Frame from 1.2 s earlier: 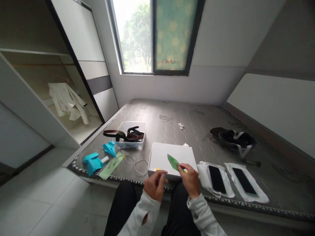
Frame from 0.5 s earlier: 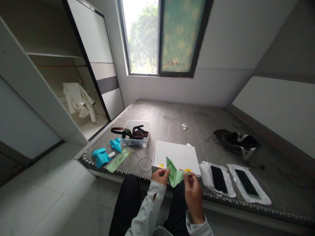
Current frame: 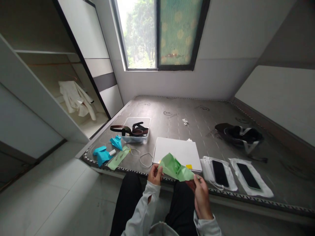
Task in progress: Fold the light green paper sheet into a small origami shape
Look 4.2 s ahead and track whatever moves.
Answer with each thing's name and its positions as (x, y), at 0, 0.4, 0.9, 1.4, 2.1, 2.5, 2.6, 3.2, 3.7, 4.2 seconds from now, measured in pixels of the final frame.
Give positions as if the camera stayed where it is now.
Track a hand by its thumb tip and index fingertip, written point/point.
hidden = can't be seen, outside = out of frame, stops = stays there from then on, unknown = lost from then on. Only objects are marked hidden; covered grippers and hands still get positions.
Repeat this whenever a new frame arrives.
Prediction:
light green origami paper sheet: (175, 168) (174, 174) (169, 173) (157, 166) (163, 180) (172, 167) (175, 168) (173, 183) (167, 178) (166, 174)
right hand: (193, 173)/(193, 174) (175, 176)/(176, 172) (175, 178)/(176, 181) (184, 176)/(185, 177) (179, 180)/(177, 182) (187, 173)/(184, 175) (187, 174)/(184, 176) (179, 182)/(184, 172) (180, 177)/(177, 177) (186, 183)/(188, 175)

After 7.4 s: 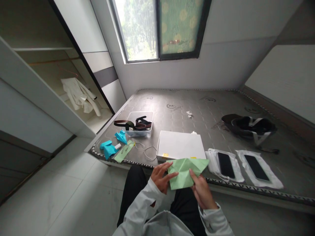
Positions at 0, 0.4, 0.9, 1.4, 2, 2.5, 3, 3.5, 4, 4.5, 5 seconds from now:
light green origami paper sheet: (185, 172) (184, 173) (175, 167) (179, 163) (175, 168) (175, 172) (176, 173) (175, 173) (176, 177) (174, 167) (175, 171)
left hand: (171, 178)/(176, 171) (173, 176)/(171, 175) (170, 168)/(165, 172) (172, 169)/(167, 165) (173, 182)/(173, 174) (167, 169)/(166, 173) (170, 171)/(167, 168) (174, 173)/(173, 173) (178, 171)/(178, 168) (177, 170)/(177, 168) (179, 171)/(177, 171)

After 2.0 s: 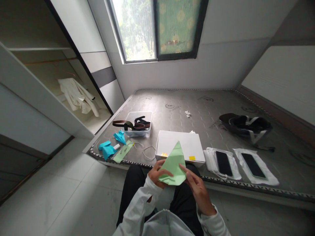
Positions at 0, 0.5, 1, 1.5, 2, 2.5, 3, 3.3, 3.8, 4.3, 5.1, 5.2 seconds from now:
light green origami paper sheet: (174, 167) (173, 171) (174, 172) (174, 172) (174, 175) (173, 166) (173, 170) (176, 176) (177, 177) (178, 179) (170, 171) (177, 176)
left hand: (172, 181)/(171, 173) (165, 168)/(164, 172) (168, 170)/(166, 167) (172, 172)/(172, 172) (177, 170)/(176, 167) (175, 169)/(175, 167) (177, 170)/(176, 170) (170, 169)/(171, 169) (170, 173)/(173, 165) (167, 176)/(173, 167) (177, 179)/(179, 169) (175, 181)/(179, 170)
right hand: (186, 173)/(180, 165) (183, 176)/(179, 168) (182, 175)/(180, 171) (183, 173)/(182, 169) (175, 178)/(175, 163) (175, 177)/(174, 163) (175, 177)/(172, 164) (184, 172)/(178, 166) (185, 180)/(178, 166) (183, 183)/(178, 172) (180, 174)/(176, 167) (183, 171)/(178, 167)

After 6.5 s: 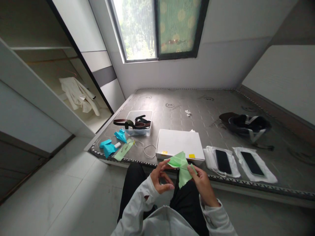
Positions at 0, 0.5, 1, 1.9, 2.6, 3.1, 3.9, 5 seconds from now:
light green origami paper sheet: (181, 167) (177, 159) (174, 174) (180, 176) (174, 166) (174, 166) (179, 176) (175, 171)
left hand: (172, 186)/(168, 159) (165, 161)/(165, 156) unknown
right hand: (186, 166)/(182, 165) (181, 171)/(176, 161) (184, 171)/(188, 158) (183, 175)/(180, 171) (178, 174)/(177, 165) (183, 168)/(179, 163) (186, 168)/(181, 164) (181, 169)/(179, 171)

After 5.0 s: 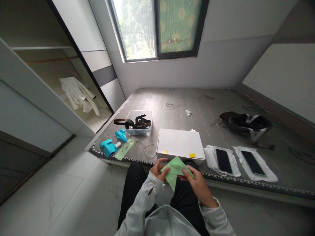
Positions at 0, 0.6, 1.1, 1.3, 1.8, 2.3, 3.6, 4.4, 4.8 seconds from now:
light green origami paper sheet: (176, 170) (179, 172) (178, 175) (179, 181) (176, 172) (176, 174) (178, 171) (176, 174) (178, 174)
left hand: (170, 166)/(167, 161) (171, 176)/(173, 174) (176, 171)/(172, 173) (178, 174)/(174, 173) (175, 169)/(175, 171) (175, 170)/(174, 164) (174, 172)/(171, 160) (171, 172)/(175, 167) (174, 173)/(176, 166)
right hand: (182, 169)/(179, 171) (186, 170)/(180, 166) (181, 172)/(179, 163) (179, 170)/(177, 169) (182, 171)/(182, 161) (177, 174)/(173, 164) (182, 173)/(178, 164) (180, 181)/(175, 166) (183, 173)/(179, 172)

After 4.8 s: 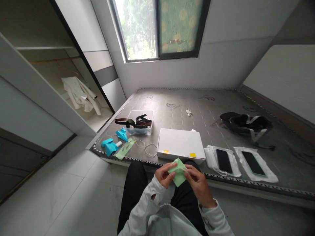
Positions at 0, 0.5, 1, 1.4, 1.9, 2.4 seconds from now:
light green origami paper sheet: (178, 172) (174, 170) (183, 173) (181, 174) (178, 166) (175, 172)
left hand: (174, 171)/(176, 165) (173, 166)/(172, 164) (175, 176)/(179, 171) (177, 178)/(178, 173) (174, 166)/(172, 163) (175, 166)/(174, 166)
right hand: (183, 172)/(179, 170) (182, 169)/(182, 162) (186, 166)/(184, 160) (186, 175)/(180, 165) (183, 167)/(181, 160) (179, 169)/(176, 163)

